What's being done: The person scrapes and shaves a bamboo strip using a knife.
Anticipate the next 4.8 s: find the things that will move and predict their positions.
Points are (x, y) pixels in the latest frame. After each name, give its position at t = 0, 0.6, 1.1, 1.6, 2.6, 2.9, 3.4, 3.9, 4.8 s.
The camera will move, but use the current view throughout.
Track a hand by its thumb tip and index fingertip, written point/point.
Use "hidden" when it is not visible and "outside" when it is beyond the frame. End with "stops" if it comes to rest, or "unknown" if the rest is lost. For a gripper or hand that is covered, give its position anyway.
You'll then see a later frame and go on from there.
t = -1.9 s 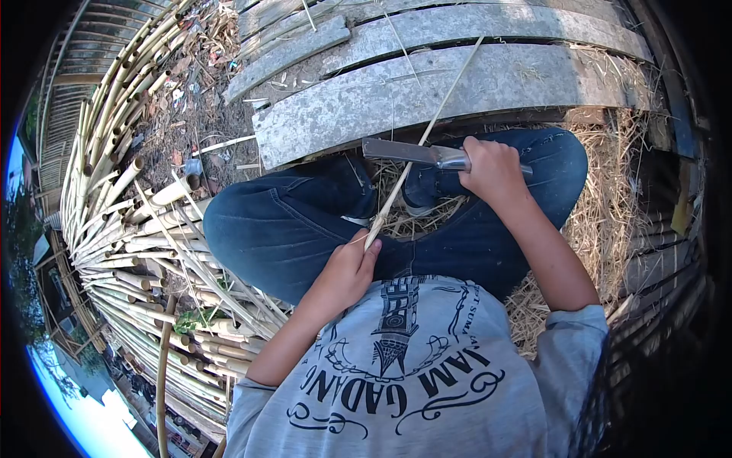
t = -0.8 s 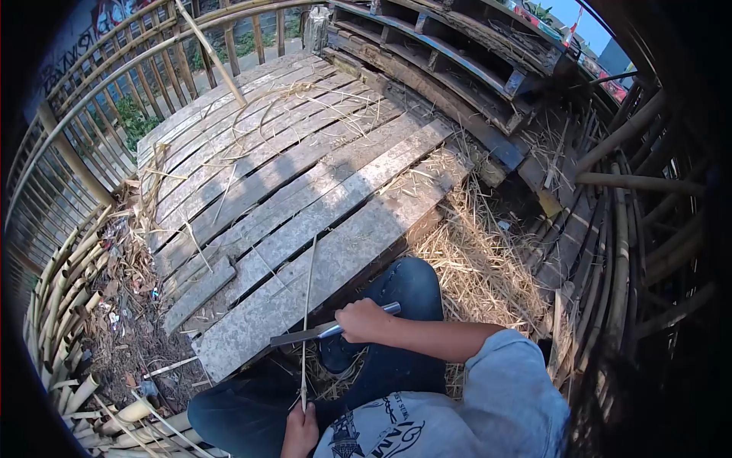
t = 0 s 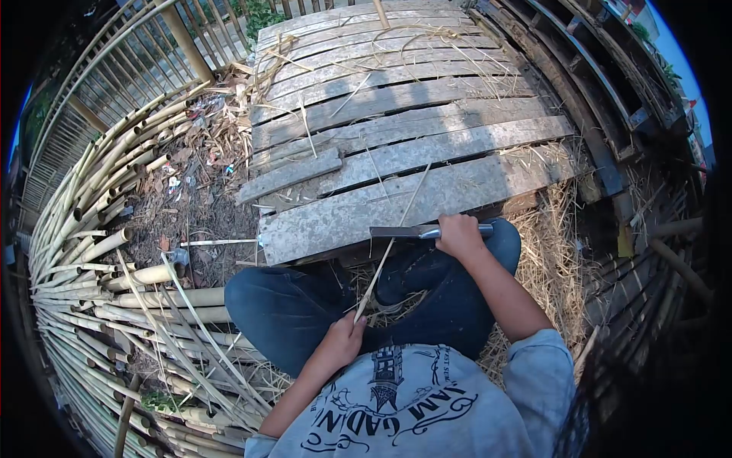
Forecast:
metal-handled knife: (428, 231) (416, 249) (429, 231) (411, 246) (419, 241) (432, 221) (431, 226) (437, 226) (455, 205)
right hand: (441, 237)/(446, 228) (431, 261)/(436, 249) (441, 240)/(445, 233) (428, 251)/(433, 246) (436, 244)/(439, 238) (444, 226)/(449, 220) (442, 233)/(448, 222) (449, 229)/(453, 218) (469, 213)/(473, 202)

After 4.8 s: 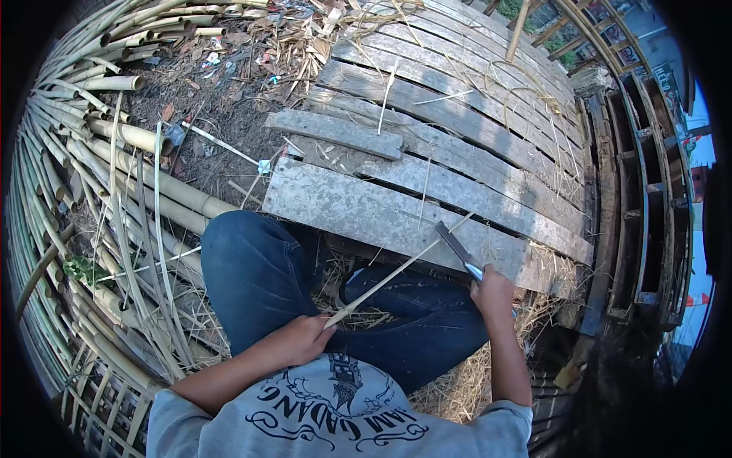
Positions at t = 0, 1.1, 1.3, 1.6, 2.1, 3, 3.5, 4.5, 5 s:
metal-handled knife: (471, 266) (489, 243) (488, 249) (505, 246) (430, 286) (473, 254) (457, 268) (413, 300) (444, 276)
right hand: (478, 281)/(488, 275) (496, 263)/(499, 257) (495, 267)/(499, 260) (511, 263)/(516, 257) (427, 306)/(436, 299) (461, 276)/(463, 269) (449, 293)/(451, 287) (410, 327)/(408, 310) (434, 304)/(437, 292)

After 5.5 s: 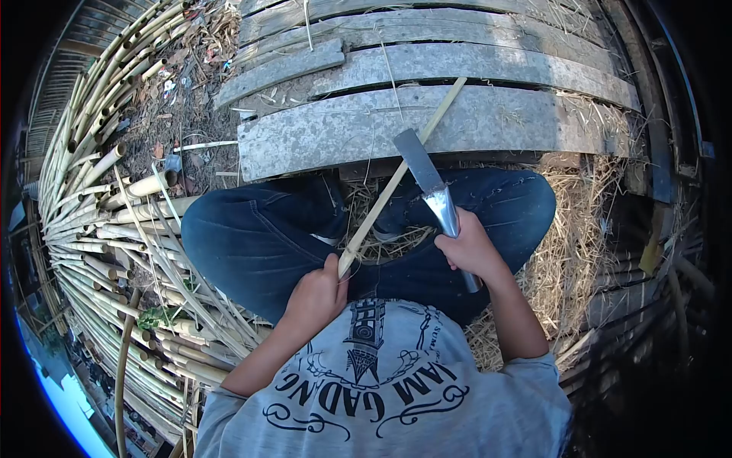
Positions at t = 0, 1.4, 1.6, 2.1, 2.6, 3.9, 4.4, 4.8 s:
metal-handled knife: (438, 200) (455, 182) (441, 191) (442, 184) (444, 188) (414, 235) (412, 238) (423, 223)
right hand: (440, 239)/(437, 225) (462, 219)/(455, 200) (448, 226)/(441, 210) (447, 219)/(442, 206) (439, 233)/(435, 214) (415, 276)/(409, 257) (413, 278)/(412, 262) (415, 264)/(418, 254)

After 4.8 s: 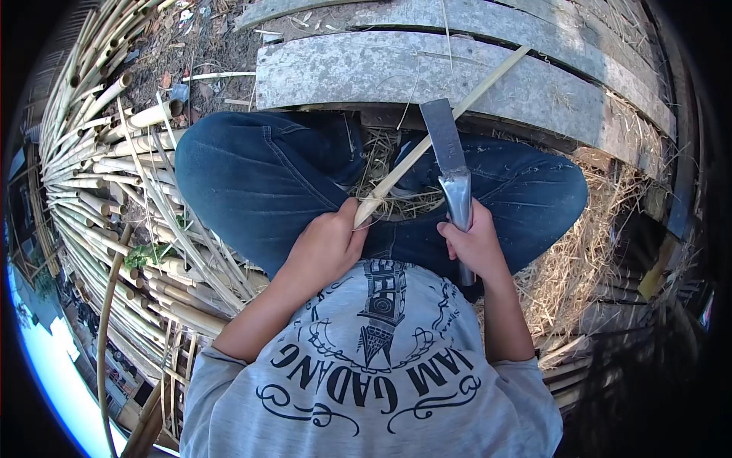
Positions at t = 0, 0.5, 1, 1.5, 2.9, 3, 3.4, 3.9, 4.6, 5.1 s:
metal-handled knife: (456, 185) (504, 115) (435, 167) (499, 125) (449, 166) (447, 167) (419, 189) (434, 175) (504, 161) (496, 142)
left hand: (365, 220)/(354, 217) (367, 221)/(355, 218) (365, 212)/(361, 217) (363, 216)/(359, 220) (368, 209)/(358, 218) (368, 210)/(358, 219) (368, 211)/(355, 223) (366, 213)/(361, 221) (373, 212)/(359, 230) (365, 216)/(351, 235)
right hand: (441, 229)/(444, 218) (501, 147)/(515, 136) (443, 201)/(450, 184) (498, 155)/(506, 140) (455, 201)/(468, 184) (449, 208)/(463, 191) (440, 216)/(445, 192) (460, 204)/(468, 189) (493, 175)/(519, 188) (488, 153)/(514, 170)

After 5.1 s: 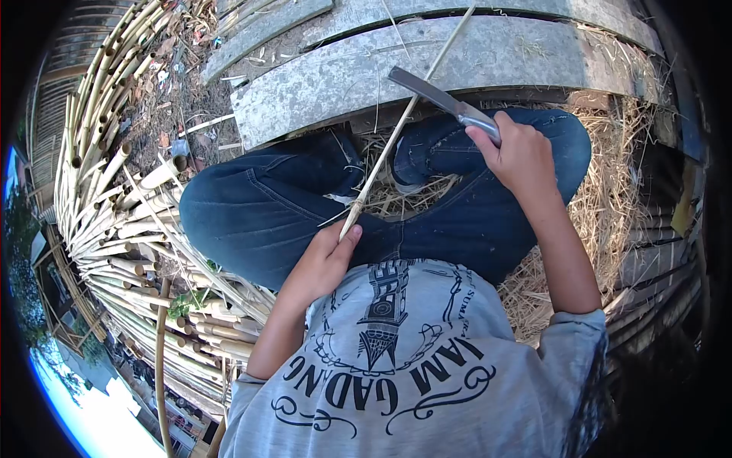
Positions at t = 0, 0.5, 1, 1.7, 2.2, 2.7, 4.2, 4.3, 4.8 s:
metal-handled knife: (471, 116) (420, 151) (442, 143) (439, 131) (419, 149) (447, 101) (493, 48) (487, 62) (518, 40)
right hand: (465, 129)/(500, 138) (417, 170)/(459, 157) (438, 163)/(480, 147) (435, 147)/(475, 139) (415, 171)/(445, 164) (436, 121)/(474, 121) (485, 56)/(517, 77) (483, 68)/(514, 87) (510, 43)/(537, 70)

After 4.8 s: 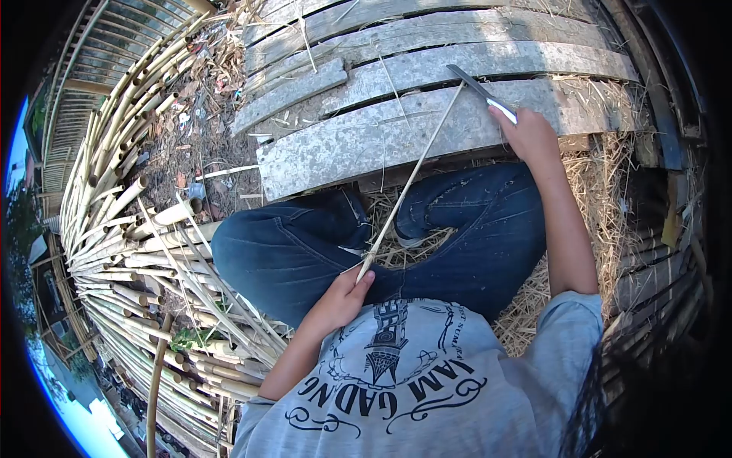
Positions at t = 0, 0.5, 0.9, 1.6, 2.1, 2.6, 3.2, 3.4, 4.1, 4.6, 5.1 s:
metal-handled knife: (498, 104) (483, 117) (420, 227) (429, 229) (436, 226) (459, 209) (485, 161) (419, 210) (484, 108) (462, 164) (492, 139)
thin bamboo strip: (411, 179) (411, 179) (414, 179) (414, 183) (413, 186) (415, 186) (417, 185) (419, 184) (426, 181) (424, 186) (422, 188)
right hand: (490, 109)/(515, 128) (478, 121)/(503, 141) (418, 237)/(446, 241) (426, 245)/(461, 239) (432, 242)/(468, 225) (451, 224)/(486, 220) (477, 172)/(504, 184) (413, 222)/(443, 225) (486, 118)/(493, 110) (476, 188)/(479, 166) (499, 167)/(508, 150)

